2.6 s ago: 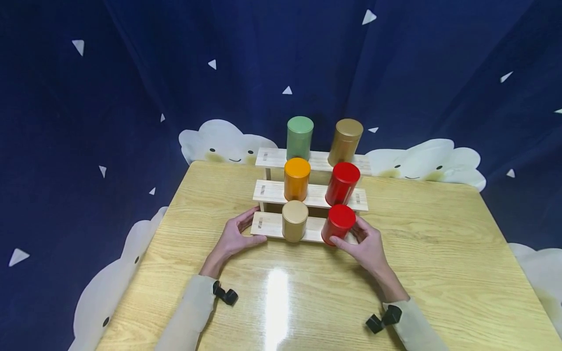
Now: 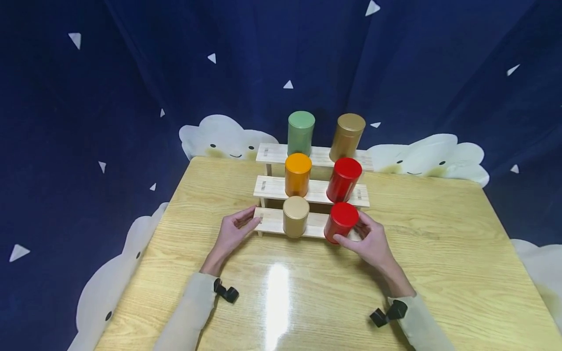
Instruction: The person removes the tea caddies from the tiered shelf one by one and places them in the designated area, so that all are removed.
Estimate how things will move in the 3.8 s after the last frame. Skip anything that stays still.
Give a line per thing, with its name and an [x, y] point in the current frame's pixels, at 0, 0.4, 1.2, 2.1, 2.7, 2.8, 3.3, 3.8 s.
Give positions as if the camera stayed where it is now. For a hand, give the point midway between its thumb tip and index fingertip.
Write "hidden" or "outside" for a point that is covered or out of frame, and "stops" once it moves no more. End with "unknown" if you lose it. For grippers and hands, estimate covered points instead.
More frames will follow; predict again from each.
red tea caddy: [342, 222] [346, 223] [363, 219] [381, 221] [391, 217] [393, 216] [393, 213] [392, 212]
right hand: [341, 224] [346, 225] [363, 219] [381, 222] [391, 217] [393, 216] [393, 212] [393, 211]

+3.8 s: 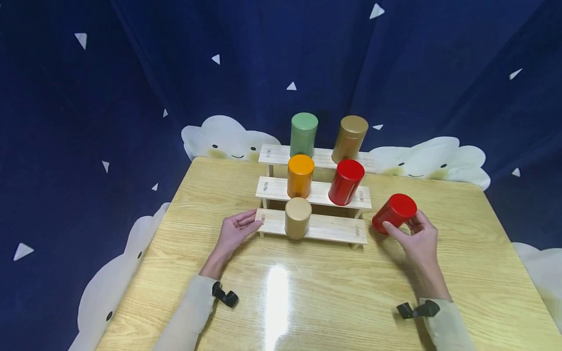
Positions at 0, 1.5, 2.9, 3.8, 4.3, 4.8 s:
red tea caddy: [394, 214] [391, 200] [388, 190] stops
right hand: [395, 212] [391, 199] [387, 190] [388, 187] [390, 187] [396, 194]

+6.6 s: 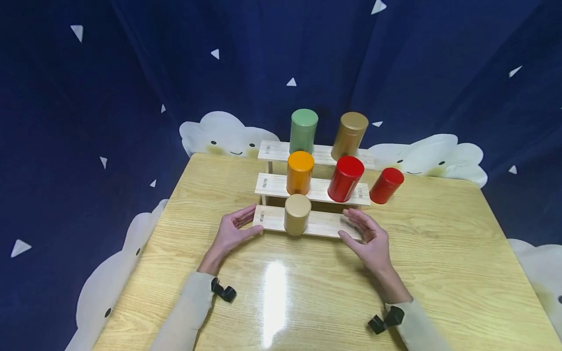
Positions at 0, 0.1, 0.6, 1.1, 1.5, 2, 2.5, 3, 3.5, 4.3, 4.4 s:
right hand: [347, 223] [344, 223] [334, 222] [325, 222] [316, 220] [308, 217] [304, 217] [301, 217] stops

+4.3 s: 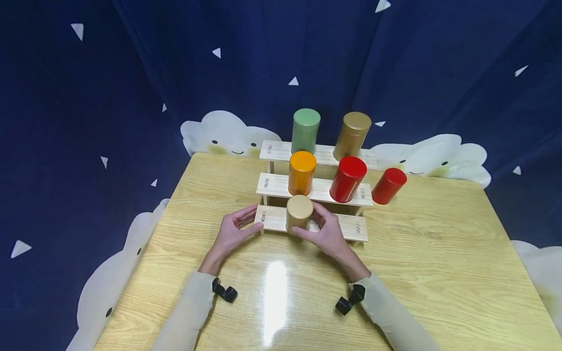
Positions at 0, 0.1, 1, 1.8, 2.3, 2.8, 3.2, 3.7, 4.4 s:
light gold tea caddy: [299, 214] [299, 214] [307, 216] [319, 220] [328, 221] [335, 222] [341, 223] [349, 223] [356, 222]
right hand: [299, 216] [300, 216] [308, 216] [319, 221] [328, 223] [335, 223] [342, 224] [349, 225] [356, 225]

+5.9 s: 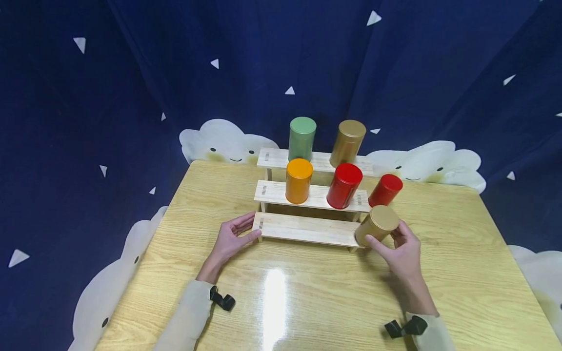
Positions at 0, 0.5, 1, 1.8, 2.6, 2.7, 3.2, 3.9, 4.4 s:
light gold tea caddy: [377, 226] [384, 224] [393, 221] [398, 219] [407, 212] [407, 212] [410, 208] [412, 203] [414, 199]
right hand: [376, 227] [383, 225] [393, 221] [399, 218] [406, 212] [407, 211] [409, 208] [412, 202] [413, 197]

